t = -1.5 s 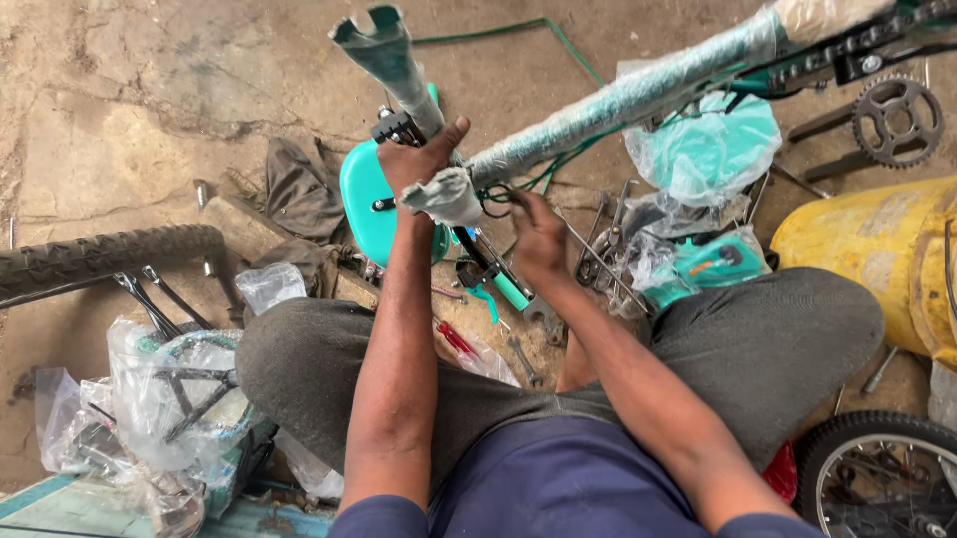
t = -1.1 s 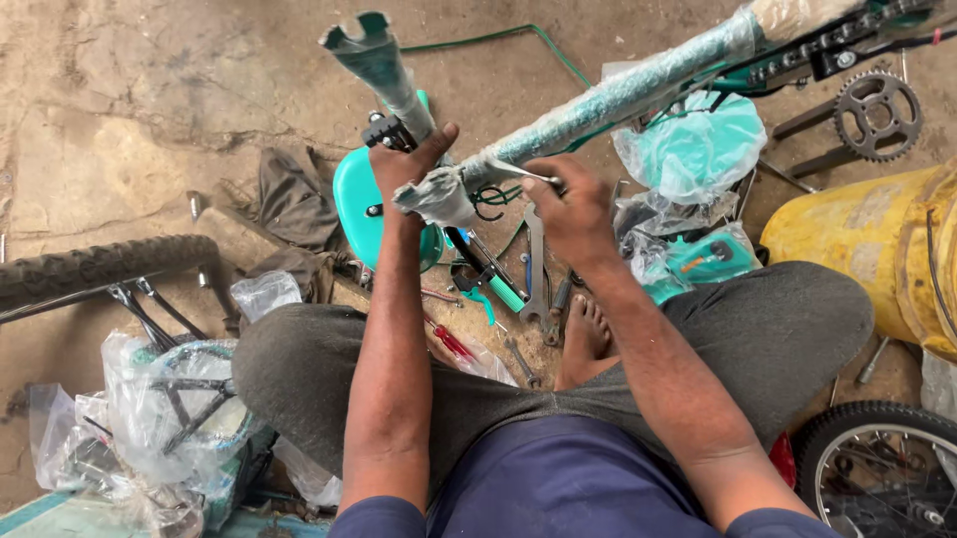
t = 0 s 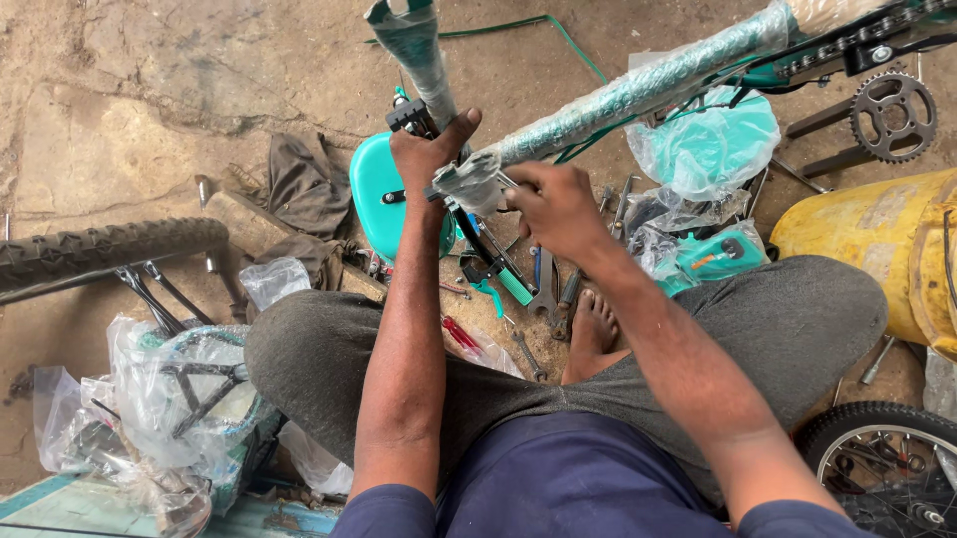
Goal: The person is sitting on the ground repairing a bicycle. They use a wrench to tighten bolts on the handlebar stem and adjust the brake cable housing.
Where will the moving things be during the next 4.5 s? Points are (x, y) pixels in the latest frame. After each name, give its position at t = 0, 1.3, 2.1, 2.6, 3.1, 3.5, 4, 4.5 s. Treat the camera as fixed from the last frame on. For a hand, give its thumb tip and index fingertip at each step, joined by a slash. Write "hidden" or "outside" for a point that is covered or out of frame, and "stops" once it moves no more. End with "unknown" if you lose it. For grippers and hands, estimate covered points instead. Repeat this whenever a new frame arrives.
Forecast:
teal bicycle frame with wrapped fork: (501, 155) (501, 156) (506, 164) (508, 159) (513, 149) (519, 151) (520, 148) (532, 152)
black brake caliper with pads: (411, 123) (415, 123) (420, 142) (435, 143) (436, 140) (436, 147) (428, 144) (427, 149)
right hand: (510, 194)/(502, 182) (519, 217)/(516, 201) (494, 184)/(497, 176) (508, 213)/(513, 212) (489, 157)/(487, 151) (486, 158)/(485, 150) (492, 158)/(490, 153) (493, 153)/(484, 149)

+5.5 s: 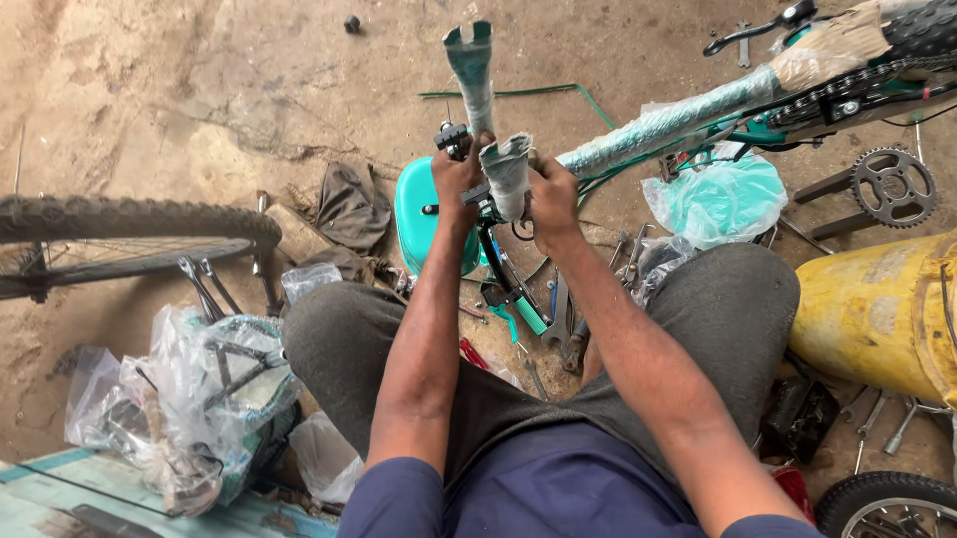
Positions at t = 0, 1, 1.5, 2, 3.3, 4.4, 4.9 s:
black brake caliper with pads: (461, 161) (461, 175) (451, 173) (436, 179) (441, 183) (445, 188) (423, 185)
left hand: (486, 138)/(483, 150) (465, 132)/(473, 150) (462, 130)/(469, 151) (461, 137)/(463, 141) (474, 142)/(469, 144) (437, 144)/(432, 152) (437, 144)/(438, 161)
right hand: (522, 169)/(518, 169) (466, 220)/(471, 226) (464, 212)/(463, 214) (459, 217)/(461, 213) (462, 211)/(467, 215) (457, 202)/(465, 194) (443, 204)/(450, 202)

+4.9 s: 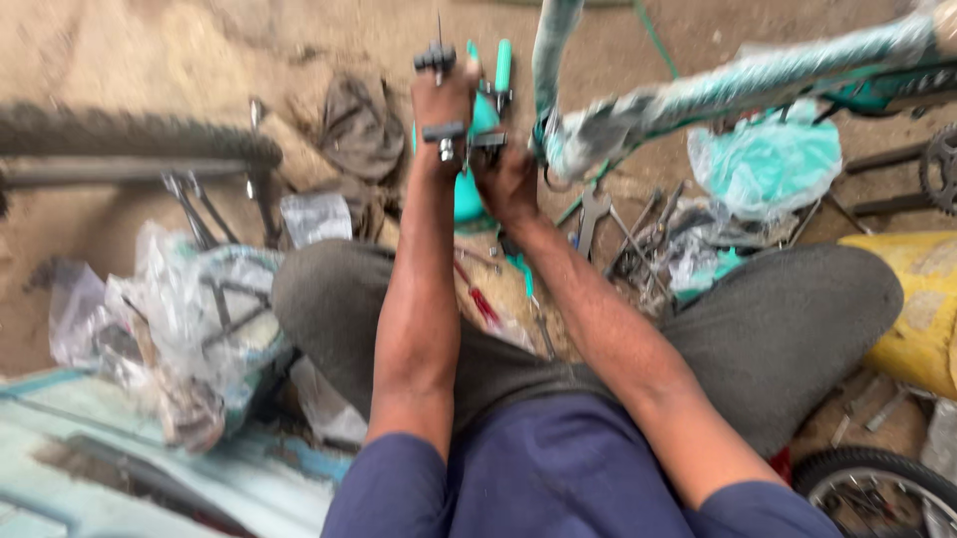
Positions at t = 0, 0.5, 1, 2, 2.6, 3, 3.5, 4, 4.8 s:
black brake caliper with pads: (449, 112) (455, 129) (488, 157) (468, 140) (424, 146) (427, 129) (465, 141) (456, 151) (435, 127)
left hand: (469, 61)/(468, 83) (477, 55)/(479, 62) (488, 71)/(487, 73) (493, 48)/(488, 50) (434, 68)/(446, 72) (454, 50)/(471, 56) (464, 58)/(470, 66) (451, 62)/(459, 69) (473, 60)/(484, 73)
right hand: (471, 138)/(480, 137) (475, 145)/(483, 138) (482, 146)/(487, 151) (475, 152)/(479, 140) (473, 142)/(478, 125) (473, 139)/(481, 124) (475, 141)/(484, 128) (492, 136)/(483, 135) (477, 149)/(482, 140)

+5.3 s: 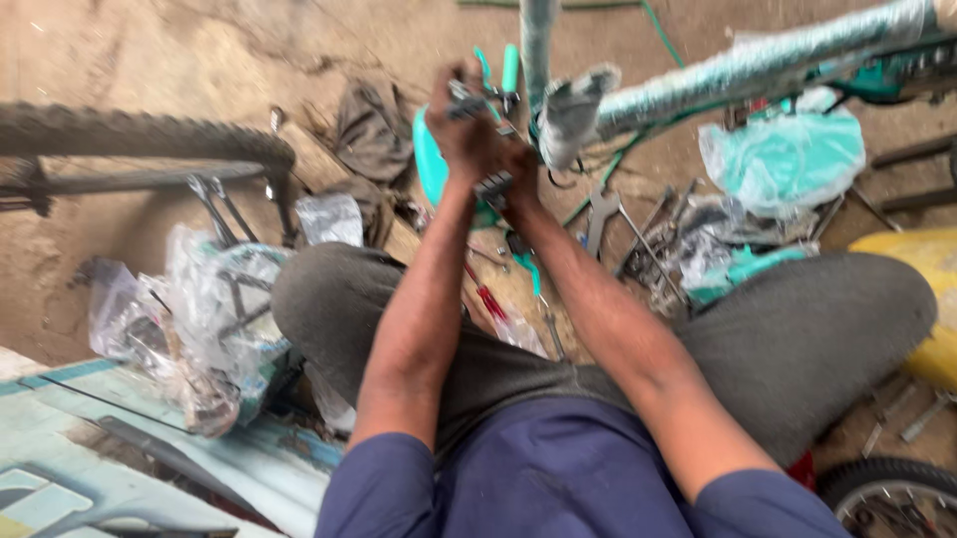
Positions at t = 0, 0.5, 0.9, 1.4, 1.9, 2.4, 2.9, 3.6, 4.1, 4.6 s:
black brake caliper with pads: (481, 142) (502, 113) (495, 115) (499, 118) (477, 120) (495, 117) (483, 121) (487, 118) (484, 135) (499, 129)
left hand: (473, 53)/(472, 61) (501, 35)/(497, 38) (493, 35)/(494, 42) (505, 40)/(502, 42) (485, 42)/(494, 53) (496, 47)/(504, 65) (482, 39)/(495, 66) (501, 50)/(491, 56) unknown
right hand: (497, 150)/(499, 157) (498, 175)/(503, 169) (494, 177)/(503, 163) (474, 176)/(497, 173) (460, 178)/(481, 164) (465, 174)/(485, 164) (469, 177)/(491, 162) (471, 176)/(493, 165) (471, 165)/(485, 156) (484, 168)/(493, 157)

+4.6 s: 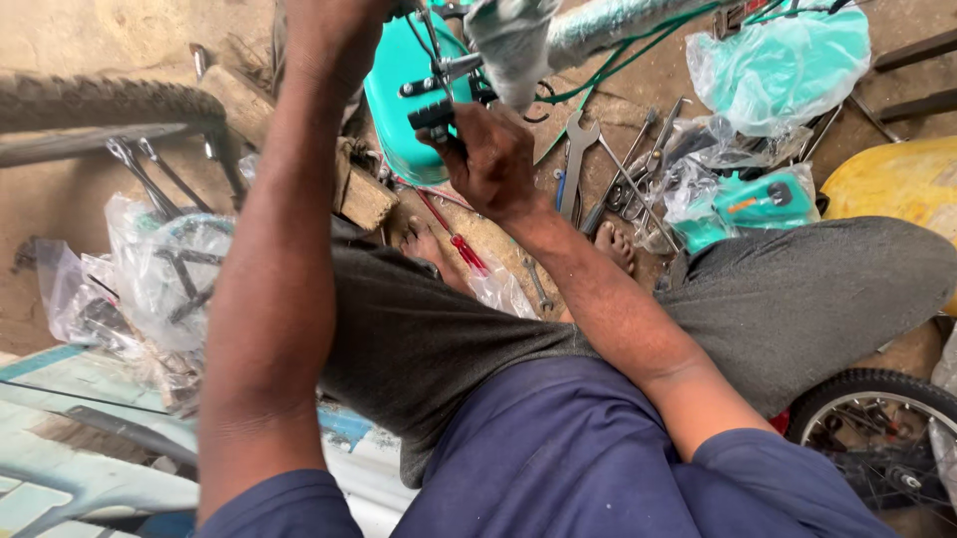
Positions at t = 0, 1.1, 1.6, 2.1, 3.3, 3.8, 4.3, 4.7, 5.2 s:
teal bicycle frame with wrapped fork: (561, 40) hidden hidden (518, 73) hidden (583, 40) (584, 28) (581, 37) (584, 23)
black brake caliper with pads: (437, 87) hidden (474, 89) stops
hammer with wooden handle: hidden hidden (770, 270) (770, 270) (598, 225) (438, 158) (409, 180) (370, 140) (448, 153)
right hand: (424, 138)/(433, 123) (534, 158)/(543, 147) (588, 195)/(589, 190) (661, 158)/(666, 149) (616, 280)/(617, 225) (411, 192)/(433, 172) (386, 197)/(389, 175) (396, 192)/(405, 156) (423, 183)/(440, 172)

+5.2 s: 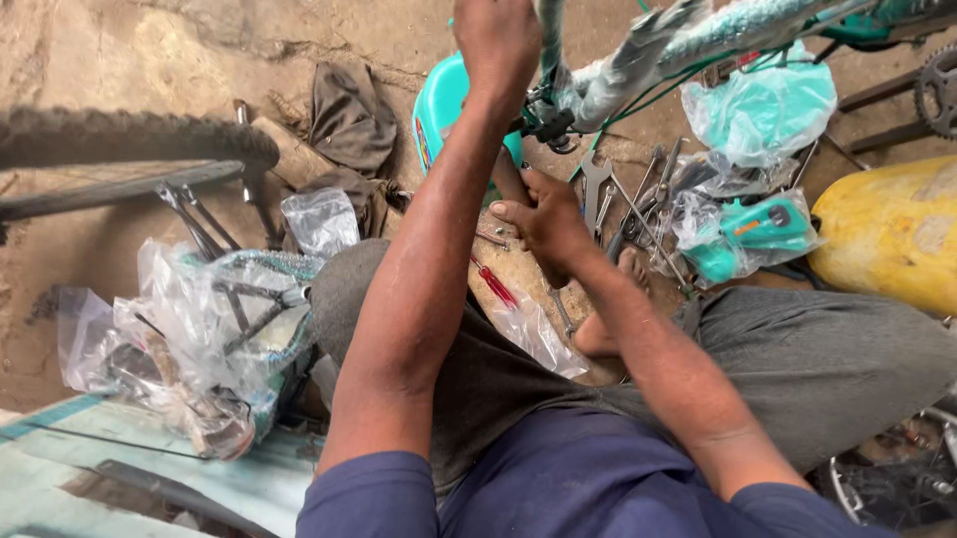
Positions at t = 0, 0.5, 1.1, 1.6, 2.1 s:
hammer with wooden handle: (511, 187) (514, 179) (498, 174) (503, 173) (508, 265)
left hand: outside outside (550, 2)/outside (578, 10)/outside outside
right hand: (493, 213)/(506, 204) (500, 213)/(511, 201) (489, 208)/(496, 185) (500, 209)/(506, 183) (530, 298)/(525, 279)

